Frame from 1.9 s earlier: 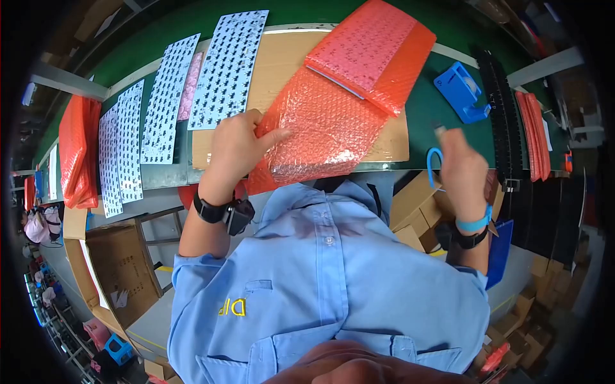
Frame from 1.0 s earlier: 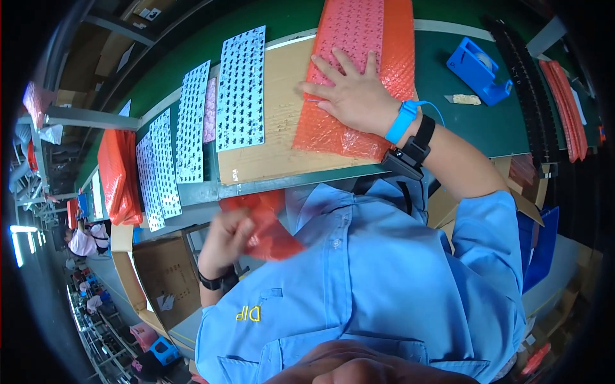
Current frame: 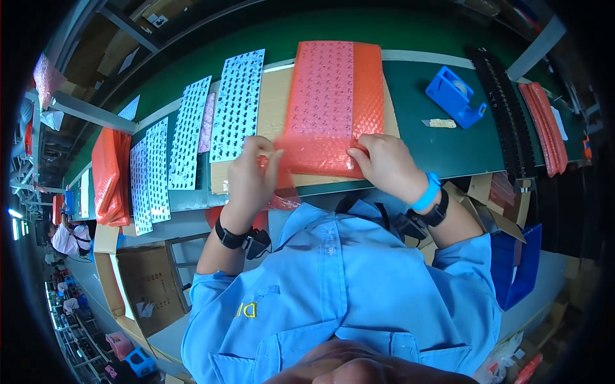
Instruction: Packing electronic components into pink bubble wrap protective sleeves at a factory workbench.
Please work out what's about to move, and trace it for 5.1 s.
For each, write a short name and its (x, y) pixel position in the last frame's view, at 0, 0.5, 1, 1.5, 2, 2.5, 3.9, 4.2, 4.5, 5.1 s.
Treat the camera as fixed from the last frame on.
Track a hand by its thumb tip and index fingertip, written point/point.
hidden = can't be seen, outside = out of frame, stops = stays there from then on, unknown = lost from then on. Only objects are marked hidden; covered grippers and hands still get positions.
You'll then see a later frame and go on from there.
pink bubble-wrapped bundle of circuit boards: (334, 106) (336, 106) (336, 106) (336, 106) (336, 106) (332, 106) (85, 178) (98, 168) (96, 173) (94, 205)
long pink bubble wrap strip: (281, 192) (297, 210) (303, 209) (302, 208) hidden hidden (138, 192) (142, 183) (152, 183) (140, 225)
left hand: (275, 155)/(272, 150) (304, 175)/(311, 158) (305, 172)/(312, 157) (303, 170)/(309, 157) (311, 173)/(315, 150) (312, 177)/(322, 155) (92, 188)/(96, 181) (102, 167)/(113, 160) (109, 157)/(126, 148) (99, 209)/(115, 204)
right hand: (354, 154)/(362, 148) (478, 85)/(481, 92) (497, 96)/(490, 107) (491, 125)/(495, 135) (323, 146)/(342, 133) (340, 65)/(349, 36) (315, 120)/(316, 129) (318, 121)/(320, 129) (318, 128)/(322, 135) (304, 146)/(315, 147)

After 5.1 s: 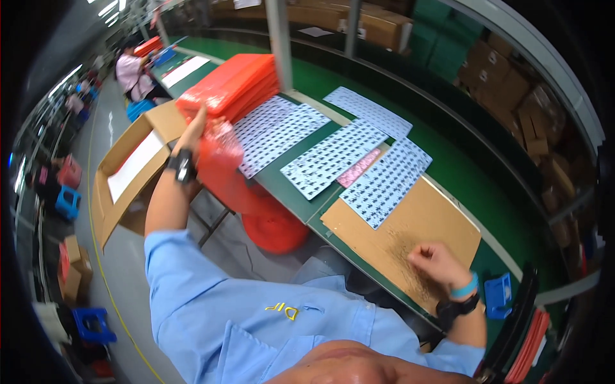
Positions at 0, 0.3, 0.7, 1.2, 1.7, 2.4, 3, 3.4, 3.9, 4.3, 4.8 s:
long pink bubble wrap strip: (221, 156) (257, 241) (253, 256) (227, 219) (354, 216) (402, 292) (405, 287) (413, 250) (404, 255) (396, 264) (372, 215)
white keyboard circuit board: (370, 112) (386, 116) (381, 117) (494, 171) (446, 290) stops
left hand: (207, 102)/(222, 116) (243, 236)/(254, 223) (249, 239)/(256, 235) (197, 217)/(200, 216) (356, 312)/(357, 288) (336, 275)/(349, 264) (367, 266)/(380, 253) (332, 263)/(353, 231) (374, 253)/(395, 233) (321, 269)/(345, 253) (222, 247)/(223, 241)
right hand: (410, 253)/(413, 259) (411, 144)/(421, 137) (408, 138)/(421, 130) (512, 210)/(520, 198) (360, 299)/(367, 266) (457, 313)/(444, 305) (419, 291)/(424, 237) (469, 234)/(466, 236) (463, 272)/(474, 233) (446, 256)/(439, 223) (457, 223)/(455, 214)

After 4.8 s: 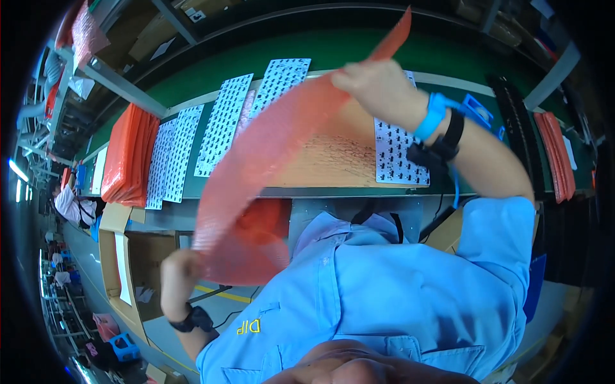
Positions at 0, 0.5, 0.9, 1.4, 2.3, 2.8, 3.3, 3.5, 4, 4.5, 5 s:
long pink bubble wrap strip: (264, 149) (291, 166) (323, 120) (259, 114) (394, 89) (397, 103) (333, 198) (312, 187) (323, 146) (340, 173) (339, 170)
white keyboard circuit board: (399, 144) (399, 144) (399, 144) (403, 124) (330, 105) (324, 110) (369, 63) (414, 39) (384, 18) (350, 119) (348, 115)
left hand: (198, 269)/(194, 265) (280, 70)/(306, 94) (296, 80)/(303, 92) (208, 62)/(229, 62) (276, 58)/(324, 66) (311, 104)/(324, 78) (319, 158)/(339, 115) (294, 187)/(295, 177) (277, 207)/(278, 206) (312, 211)/(317, 207) (299, 196)/(292, 182)
right hand: (356, 88)/(345, 82) (332, 174)/(323, 167) (383, 149)/(386, 130) (412, 113)/(419, 119) (345, 136)/(332, 136) (374, 137)/(382, 128) (433, 3)/outside unknown

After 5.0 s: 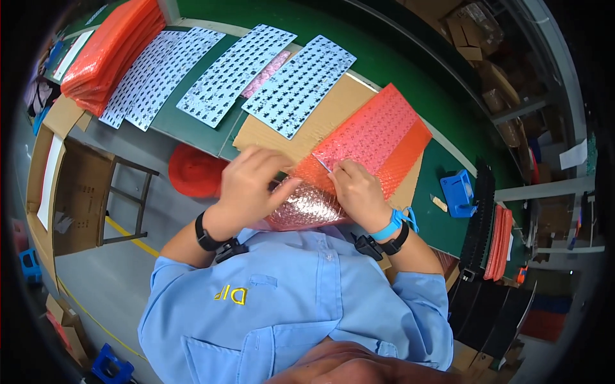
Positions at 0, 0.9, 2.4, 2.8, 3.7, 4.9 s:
long pink bubble wrap strip: (336, 178) (355, 170) (349, 197) (350, 199) (346, 205) (325, 178)
white keyboard circuit board: (370, 132) (362, 147) hidden hidden hidden hidden
white keyboard circuit board: (300, 86) (302, 84) (361, 137) (360, 140) (381, 139) (369, 141)
left hand: (287, 186)/(287, 169) (318, 191)/(332, 167) (318, 188)/(326, 163) (313, 164)/(311, 137) (316, 162)/(315, 146) (270, 209)/(274, 206)
right hand: (332, 180)/(336, 173) (345, 54)/(352, 50) (385, 118)/(406, 98) (386, 116)/(402, 97) (419, 96)/(415, 90) (319, 181)/(332, 160)

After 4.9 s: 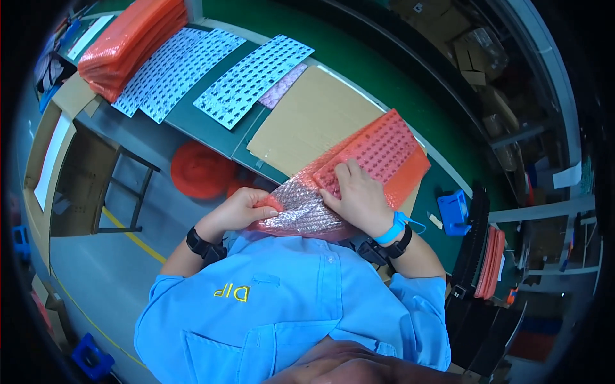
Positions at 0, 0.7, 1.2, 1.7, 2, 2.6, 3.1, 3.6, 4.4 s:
long pink bubble wrap strip: (332, 187) (320, 189) (343, 182) (340, 188) (331, 211) (343, 214) (340, 218) (346, 197) (348, 160)
white keyboard circuit board: (254, 80) (261, 72) (322, 84) (461, 156) (361, 158) (354, 157) (364, 158) (366, 210) (470, 139)
left hand: (275, 213)/(279, 211) (240, 115)/(226, 82) (256, 138)/(277, 104) (316, 159)/(313, 133) (308, 181)/(310, 153) (308, 179)/(310, 156) (307, 176)/(310, 154) (279, 189)/(278, 179) (214, 180)/(217, 179)
right hand: (325, 190)/(339, 171) (311, 181)/(327, 162) (319, 173)/(328, 152) (440, 162)/(450, 141) (381, 181)/(379, 155) (391, 133)/(403, 124) (402, 134)/(404, 121) (424, 230)/(441, 220) (526, 160)/(529, 141)

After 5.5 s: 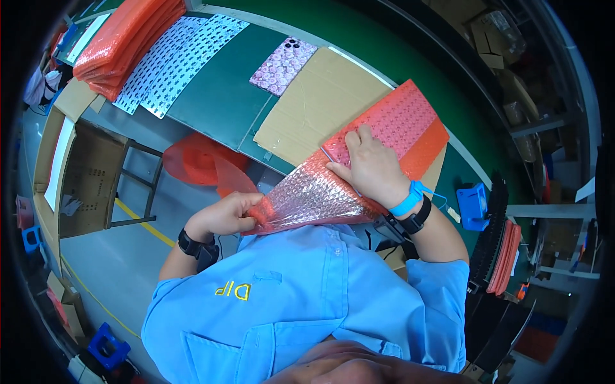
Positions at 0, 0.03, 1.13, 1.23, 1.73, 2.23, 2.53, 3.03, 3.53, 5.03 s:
long pink bubble wrap strip: (336, 178) (335, 177) (387, 149) (387, 149) (387, 149) (387, 149) (387, 149) (368, 195) (368, 198) (342, 188)
white keyboard circuit board: hidden hidden outside outside outside (539, 155) (414, 143) (404, 144) (390, 135) (443, 238)
left hand: (256, 225)/(276, 215) (256, 225)/(275, 216) outside outside outside (331, 176)/(329, 111) (327, 162)/(321, 128) (326, 157)/(326, 136) (327, 157)/(324, 141) (287, 191)/(283, 168)
right hand: (335, 167)/(352, 141) (335, 168)/(351, 141) (325, 178)/(328, 138) (325, 179)/(327, 139) (323, 176)/(331, 131) (428, 117)/(429, 94) (424, 130)/(414, 104) (422, 128)/(419, 106) (415, 107)/(426, 99) (438, 224)/(449, 202)

